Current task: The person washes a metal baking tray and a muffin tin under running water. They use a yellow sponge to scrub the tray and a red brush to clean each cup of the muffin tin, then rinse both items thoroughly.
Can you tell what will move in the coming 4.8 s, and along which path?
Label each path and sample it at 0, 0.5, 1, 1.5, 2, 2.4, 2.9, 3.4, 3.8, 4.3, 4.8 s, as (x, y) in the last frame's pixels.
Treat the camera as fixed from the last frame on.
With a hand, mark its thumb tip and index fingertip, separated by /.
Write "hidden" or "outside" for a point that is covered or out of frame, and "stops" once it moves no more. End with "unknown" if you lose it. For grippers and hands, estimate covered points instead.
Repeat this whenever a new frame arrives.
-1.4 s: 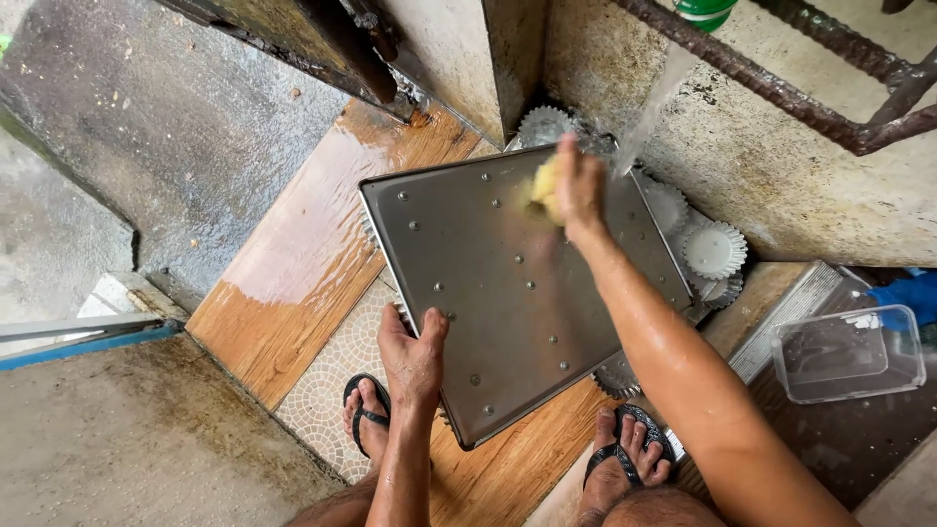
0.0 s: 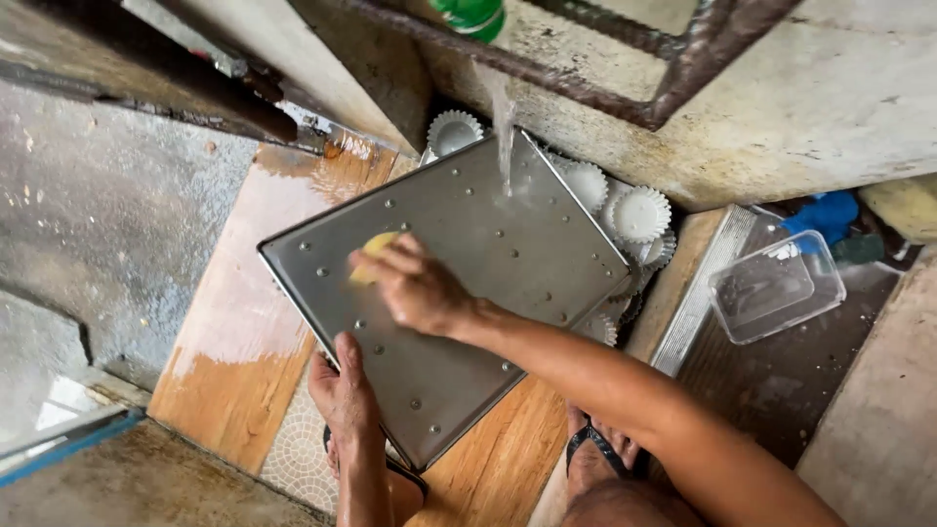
metal muffin tin with fluted cups: (447, 285) (437, 266) (508, 259) (454, 265) (466, 296) (532, 280) (497, 277) (402, 250) (461, 270) (503, 245) (476, 232)
yellow sponge: (375, 256) (658, 265) (768, 305) stops
left hand: (341, 334)/(353, 342) (342, 337)/(341, 336) (452, 264)/(458, 265) (190, 503)/(261, 418) (359, 341)/(370, 320) (435, 321)/(442, 304) (430, 329)/(425, 326) (375, 359)/(385, 374) (396, 334)/(398, 315) (452, 311)/(450, 290) (460, 320)/(453, 322)
right hand: (383, 270)/(352, 265) (676, 245)/(661, 236) (569, 383)/(590, 313) (614, 369)/(616, 332) (541, 208)/(537, 178) (599, 137)/(597, 128) (525, 114)/(521, 129) (452, 54)/(470, 82) (521, 131)/(512, 113) (536, 131)/(534, 112) (498, 125)/(474, 87)

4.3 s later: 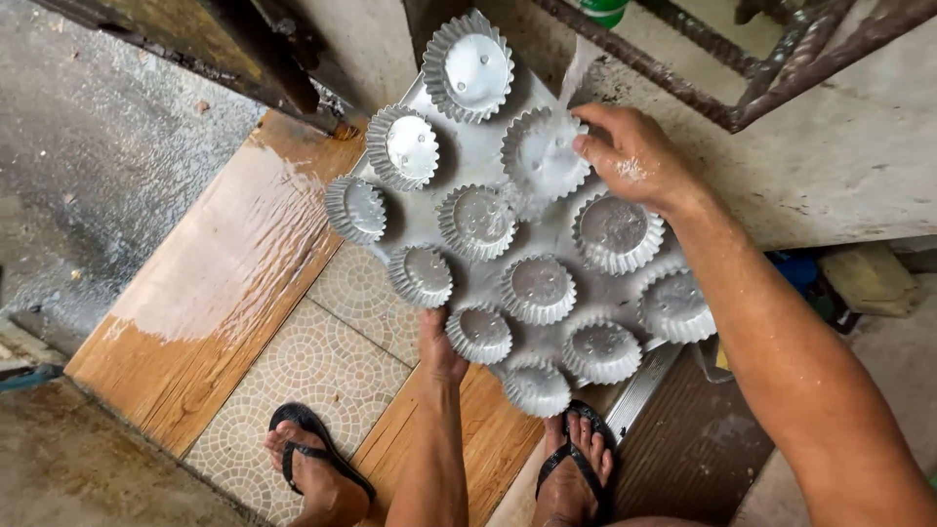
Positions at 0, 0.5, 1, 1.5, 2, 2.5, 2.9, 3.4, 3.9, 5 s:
metal muffin tin with fluted cups: (515, 242) (492, 225) (379, 208) (381, 220) (395, 213) (352, 200) (354, 210) (368, 202) (389, 215) (395, 217)
left hand: (448, 300)/(447, 281) (448, 314)/(441, 315) (359, 317)/(344, 301) (358, 320)/(365, 303) (352, 333)/(323, 345) (327, 321)/(301, 314) (329, 307)/(315, 308) (331, 325)/(308, 329) (353, 306)/(319, 302) (355, 296)/(323, 294)
right hand: (578, 138)/(575, 123) (551, 122)/(534, 85) (538, 41)/(495, 43) (539, 111)/(564, 145) (569, 128)/(551, 133) (508, 199)/(524, 200) (541, 190)/(544, 198) (548, 160)/(546, 144) (559, 180)/(559, 175) (554, 189)/(552, 188)

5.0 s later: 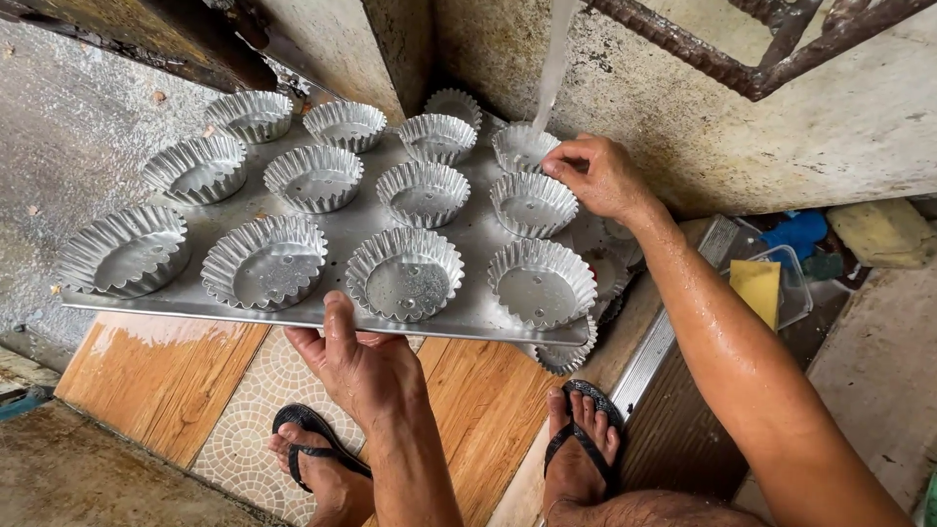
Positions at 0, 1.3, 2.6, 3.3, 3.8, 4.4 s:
metal muffin tin with fluted cups: (369, 212) (377, 205) (374, 202) (393, 242) (445, 232) (438, 318)
left hand: (334, 305)/(299, 305) (344, 305)/(306, 302) (349, 301)/(291, 290) (421, 339)/(402, 329) (444, 311)/(446, 300) (397, 387)/(345, 368)
right hand: (543, 162)/(540, 161) (551, 193)/(539, 199) (515, 97)/(510, 111) (539, 107)/(554, 76) (462, 123)/(477, 134) (446, 397)/(386, 454)

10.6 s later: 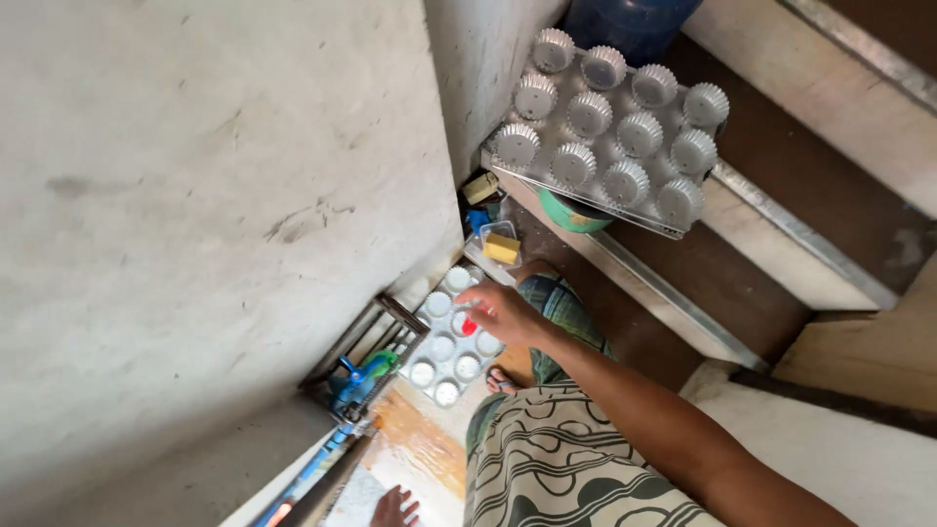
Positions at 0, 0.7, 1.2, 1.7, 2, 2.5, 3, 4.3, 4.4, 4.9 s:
red scrub brush: (468, 325) (468, 325) (468, 325) (468, 325) (468, 332) (459, 367) (456, 375) (469, 370) stops
left hand: (392, 484)/(398, 480) (436, 424)/(443, 421) (409, 346)/(410, 341) (451, 393)/(457, 392) (478, 374)/(478, 379) (482, 383)/(477, 381) stops
right hand: (469, 311)/(457, 304) (467, 349)/(459, 345) (454, 315)/(443, 316) (395, 362)/(411, 358) (477, 335)/(469, 327) (463, 368)/(460, 373) (459, 376)/(460, 376) (462, 376)/(465, 374) (461, 383)/(465, 379) (468, 384)/(471, 380)

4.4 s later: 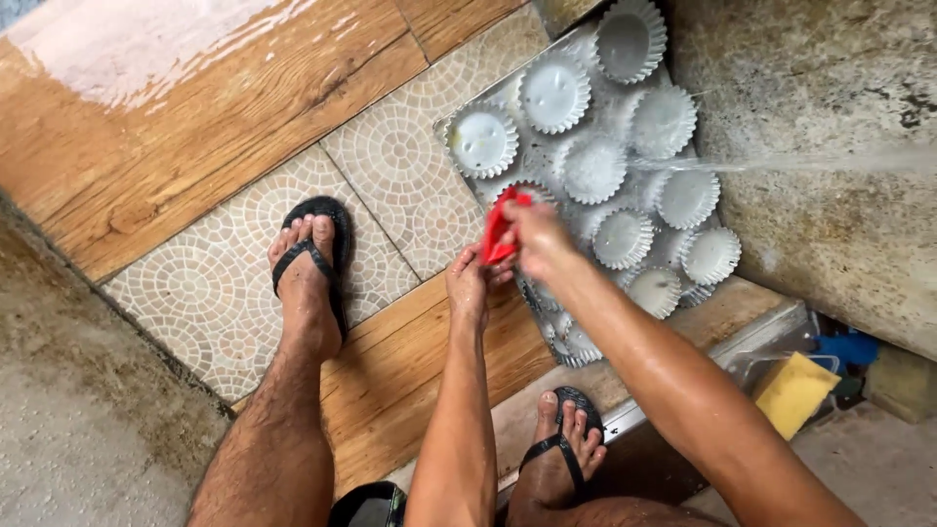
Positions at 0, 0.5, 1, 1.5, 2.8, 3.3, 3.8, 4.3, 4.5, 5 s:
red scrub brush: (505, 225) (528, 241) (522, 236) (611, 165) (599, 205) (609, 138) (682, 121) (693, 114) (646, 164) (620, 160)
left hand: (484, 258)/(491, 238) (482, 258)/(491, 237) (489, 254)/(492, 244) (503, 239)/(484, 226) (504, 236)/(485, 221) (507, 233)/(483, 219) (514, 239)/(487, 219) (508, 243)/(479, 216) (510, 243)/(478, 213) (517, 239)/(484, 208)
right hand: (511, 199)/(512, 208) (514, 222)/(515, 230) (517, 245)/(519, 231) (613, 189)/(613, 177) (583, 191)/(584, 187) (604, 166)/(605, 157) (672, 137)/(681, 128) (684, 135)/(682, 135) (645, 145)/(643, 165) (627, 151)/(620, 157)

